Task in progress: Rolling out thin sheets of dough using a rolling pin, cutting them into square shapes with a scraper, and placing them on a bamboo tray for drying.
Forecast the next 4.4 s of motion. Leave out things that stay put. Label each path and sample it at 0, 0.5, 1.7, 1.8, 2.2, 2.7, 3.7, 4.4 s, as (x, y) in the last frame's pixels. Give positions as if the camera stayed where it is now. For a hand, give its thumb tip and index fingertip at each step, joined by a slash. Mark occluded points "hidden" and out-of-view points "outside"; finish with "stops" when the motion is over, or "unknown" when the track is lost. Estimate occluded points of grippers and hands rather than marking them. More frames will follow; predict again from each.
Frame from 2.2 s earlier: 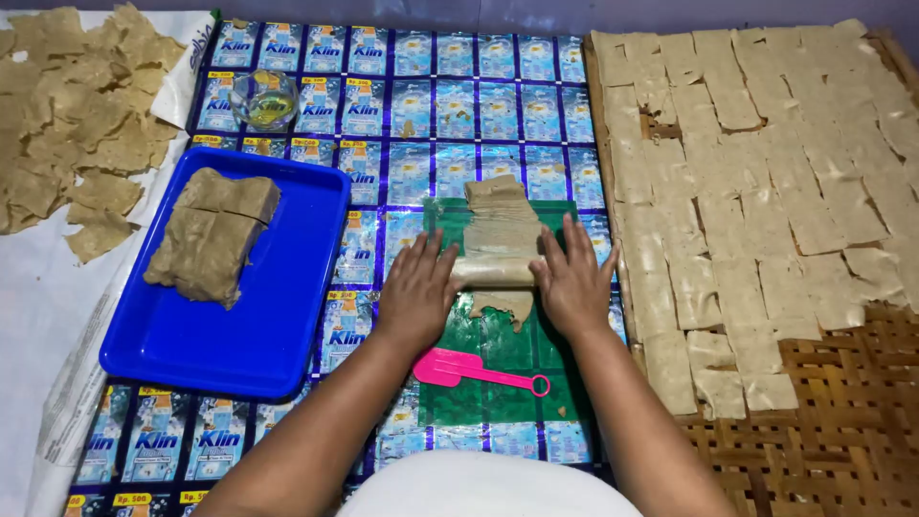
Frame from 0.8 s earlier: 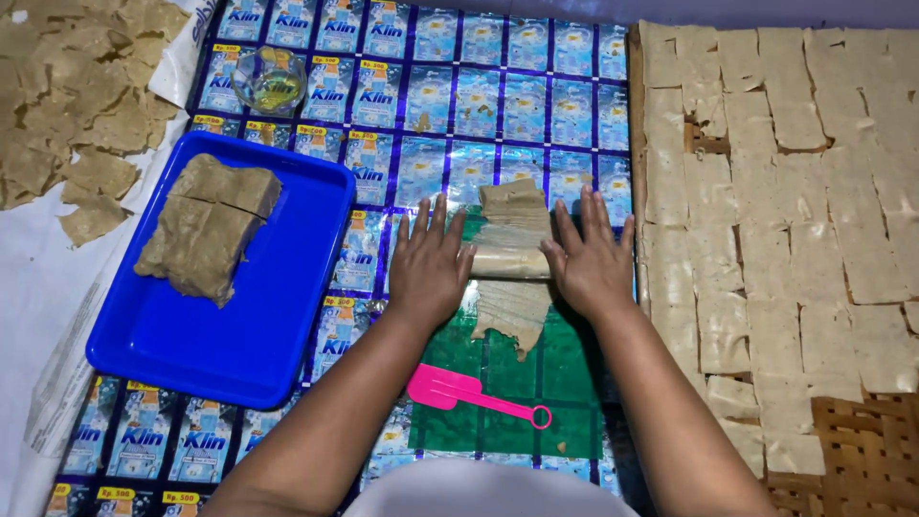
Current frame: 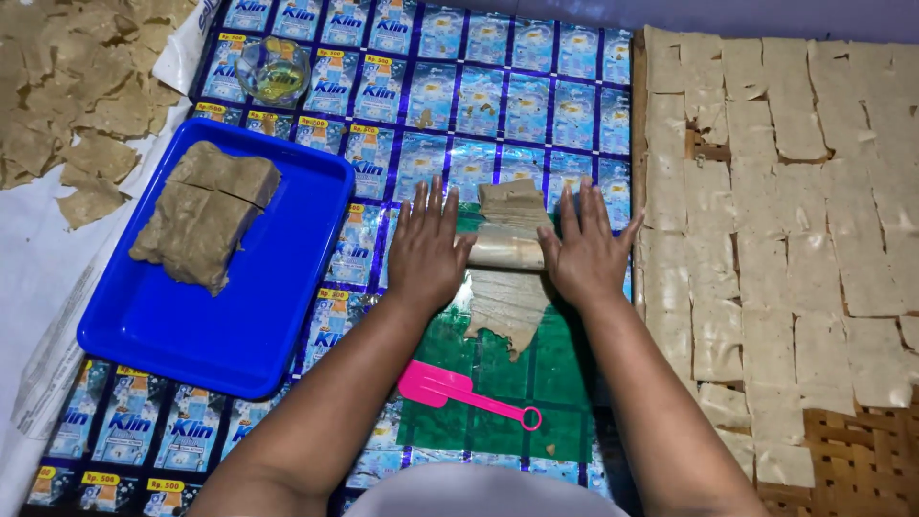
wooden rolling pin: (507, 253) (511, 239) (417, 233) (411, 225) (479, 288) (482, 243) (490, 204) (476, 268)
pink plastic spatula: (464, 392) (464, 392) (536, 344) (578, 307) (628, 287) stops
left hand: (473, 237)/(451, 189) (474, 208)/(458, 164) (399, 285)/(366, 260) (397, 279)/(361, 259) (433, 319)/(424, 279) (477, 207)/(466, 162) (486, 149)/(468, 106) (476, 280)/(469, 227)
right hand: (543, 229)/(573, 186) (547, 210)/(568, 168) (535, 357)/(530, 340) (575, 317)/(573, 305) (626, 289)/(634, 278) (518, 212)/(539, 172) (540, 154)/(565, 120) (520, 284)/(557, 237)

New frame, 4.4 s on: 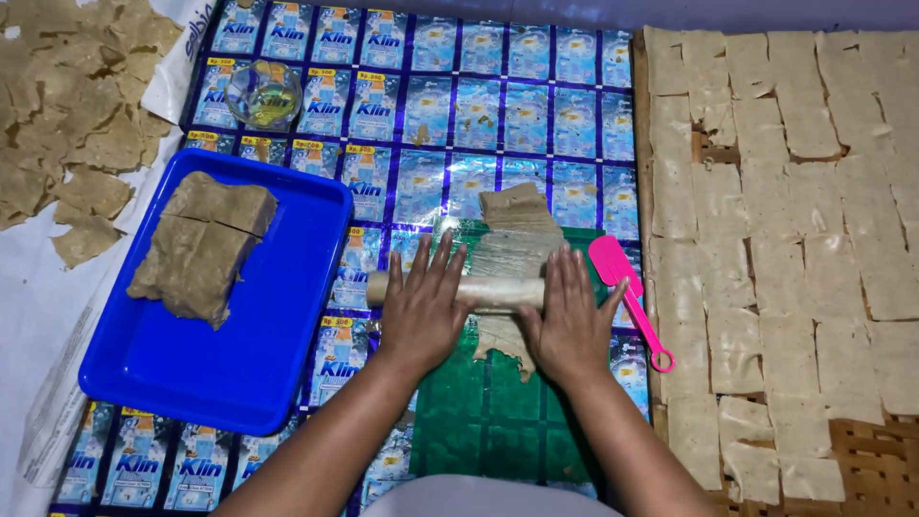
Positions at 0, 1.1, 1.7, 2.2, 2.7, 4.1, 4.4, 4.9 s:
wooden rolling pin: (474, 293) (405, 218) (385, 231) stops
pink plastic spatula: (627, 294) (632, 290) (621, 238) (567, 231) (539, 232) (518, 316) (592, 351) (463, 360)
ragged triangular dough scrap: hidden hidden hidden hidden hidden (490, 354) (490, 354) (457, 333)
left hand: (475, 305)/(464, 251) (411, 282)/(375, 247) (408, 319)/(384, 273) (405, 316)/(384, 273) (403, 318)/(382, 273) (398, 326)/(377, 286) (397, 326)/(375, 284) (425, 336)/(379, 283)
right hand: (521, 305)/(555, 255) (626, 290)/(620, 279) (602, 242)/(599, 237) (546, 239)/(547, 230) (513, 241)/(520, 229) (500, 324)/(504, 314) (579, 338)/(594, 344) (471, 385)/(472, 367)

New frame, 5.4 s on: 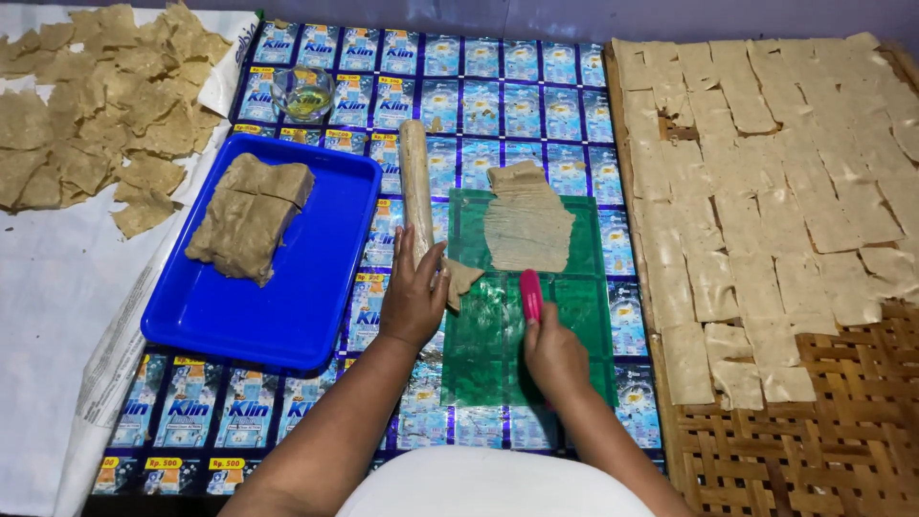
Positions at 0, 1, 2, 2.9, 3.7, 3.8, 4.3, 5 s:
pink plastic spatula: (534, 313) (578, 150) (562, 282) (558, 258) (520, 288) (520, 290) (517, 281) (535, 244)
folded dough offcut: (517, 178) (515, 158) (526, 166) stops
right hand: (531, 321)/(542, 314) (560, 149)/(548, 147) (556, 293)/(571, 293) (553, 268)/(566, 267) (514, 304)/(530, 302) (513, 305)/(530, 304) (513, 296)/(526, 294) (534, 256)/(544, 255)

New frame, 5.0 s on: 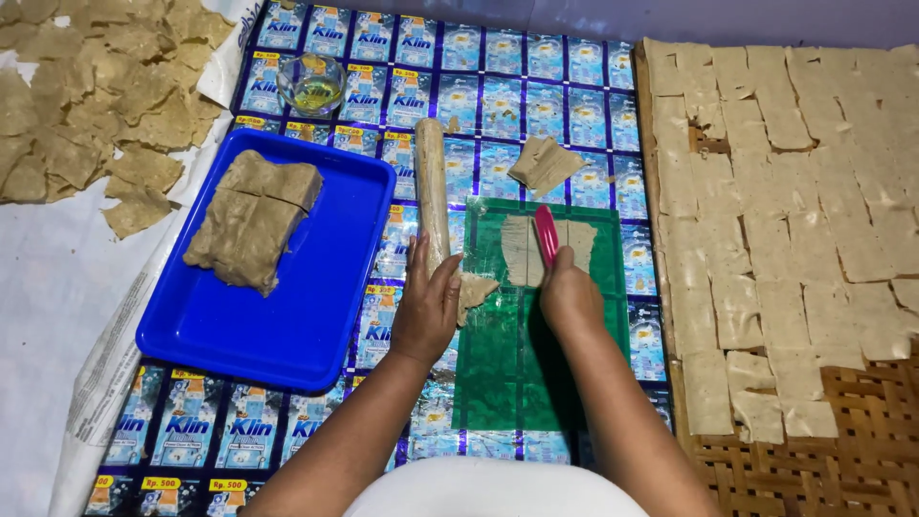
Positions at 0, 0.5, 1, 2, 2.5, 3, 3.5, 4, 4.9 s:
pink plastic spatula: (551, 251) (604, 313) (604, 211) (577, 265) (596, 286) (608, 317) stops
thin square dough sheet: (541, 253) (541, 253) (541, 253) (547, 252) (522, 267) (530, 277) (761, 392) (821, 439) (832, 446)
left hand: (457, 278)/(459, 256) (454, 276)/(456, 254) (453, 277)/(455, 257) (500, 233)/(519, 241) (477, 238)/(514, 248) (530, 250)/(536, 271) (801, 365)/(782, 399) (894, 408)/(841, 419) outside/(899, 420)
right hand: (551, 265)/(561, 263) (616, 335)/(596, 304) (615, 219)/(612, 213) (572, 268)/(580, 275) (604, 311)/(612, 275) (638, 400)/(645, 369) outside/(687, 491) outside outside

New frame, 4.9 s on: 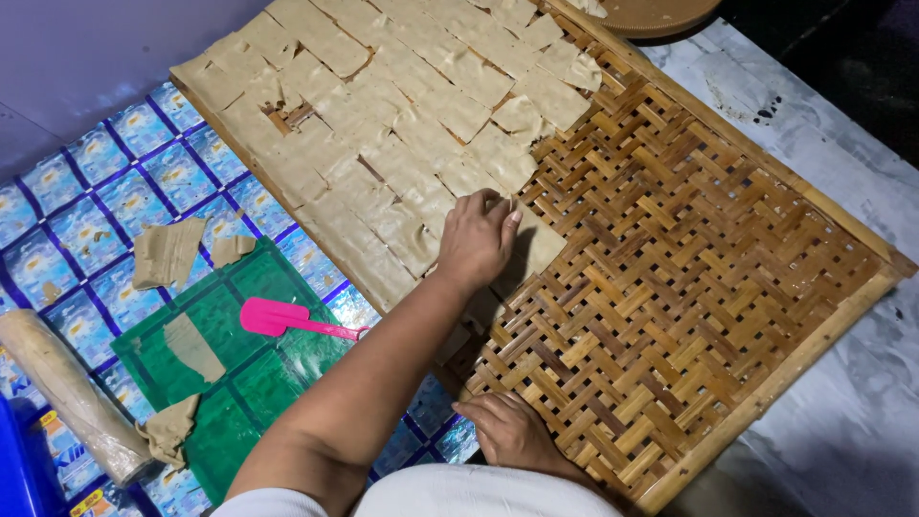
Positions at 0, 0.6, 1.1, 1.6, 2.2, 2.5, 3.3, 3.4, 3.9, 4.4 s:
wooden rolling pin: (72, 393) (72, 393) (72, 393) (72, 393) (72, 393) (72, 393) (72, 393) (72, 393) (81, 350) (168, 287)
pink plastic spatula: (294, 320) (294, 320) (294, 320) (255, 344) (222, 206) (190, 216) (270, 295) (274, 286) (246, 450) (250, 463)
thin square dough sheet: (528, 247) (521, 217) stops
folded dough offcut: (168, 253) (168, 253) (168, 253) (168, 253) (168, 253) (162, 238) (164, 293) (151, 296) (105, 296) (105, 296)
left hand: (518, 212)/(511, 207) (379, 297)/(371, 251) (239, 416)/(222, 389) (200, 414)/(158, 397) (111, 319)/(83, 306) (144, 272)/(117, 268) (145, 298)/(133, 287) (129, 309)/(110, 285) (97, 387)/(29, 386) (145, 303)/(129, 270)
right hand: (482, 423)/(460, 406) (467, 419)/(445, 400) (336, 364)/(327, 350) (286, 348)/(253, 340) (233, 209)/(238, 201) (194, 213)/(203, 206) (271, 304)/(279, 302) (281, 299)/(283, 289) (245, 411)/(234, 391) (160, 240)/(184, 233)

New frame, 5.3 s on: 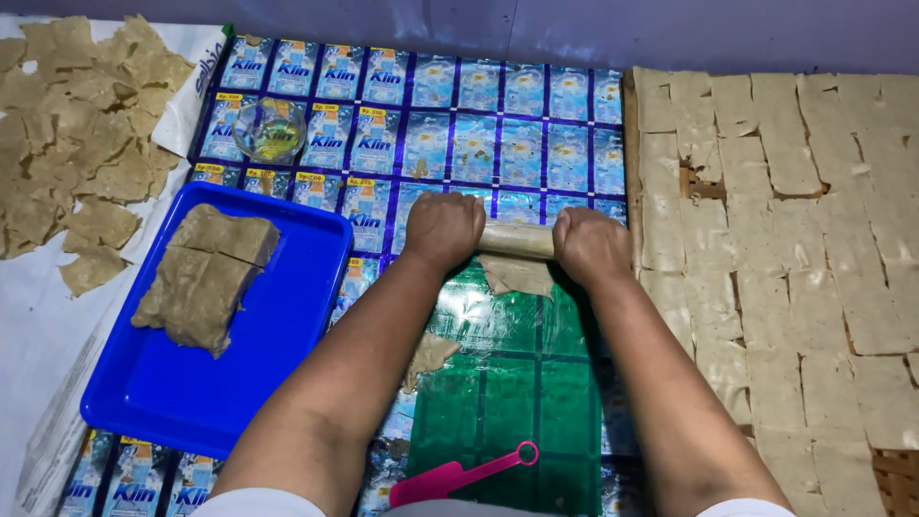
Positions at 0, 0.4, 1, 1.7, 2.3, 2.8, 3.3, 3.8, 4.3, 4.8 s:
wooden rolling pin: (514, 240) (516, 250) (515, 263) (514, 281) (515, 270) (513, 323) (509, 279) (506, 317) (503, 296) (503, 327)
left hand: (481, 203)/(466, 216) (479, 215)/(471, 218) (476, 234)/(470, 206) (474, 254)/(466, 214) (471, 240)/(462, 198) (460, 339)/(457, 299) (470, 243)/(459, 214) (457, 321)/(449, 283) (460, 291)/(447, 255) (450, 363)/(436, 317)
right hand: (564, 213)/(567, 226) (561, 230)/(566, 233) (560, 244)/(572, 212) (557, 252)/(568, 217) (556, 234)/(581, 194) (546, 351)/(580, 308) (551, 252)/(576, 221) (538, 335)/(578, 293) (533, 306)/(569, 267) (530, 374)/(566, 326)

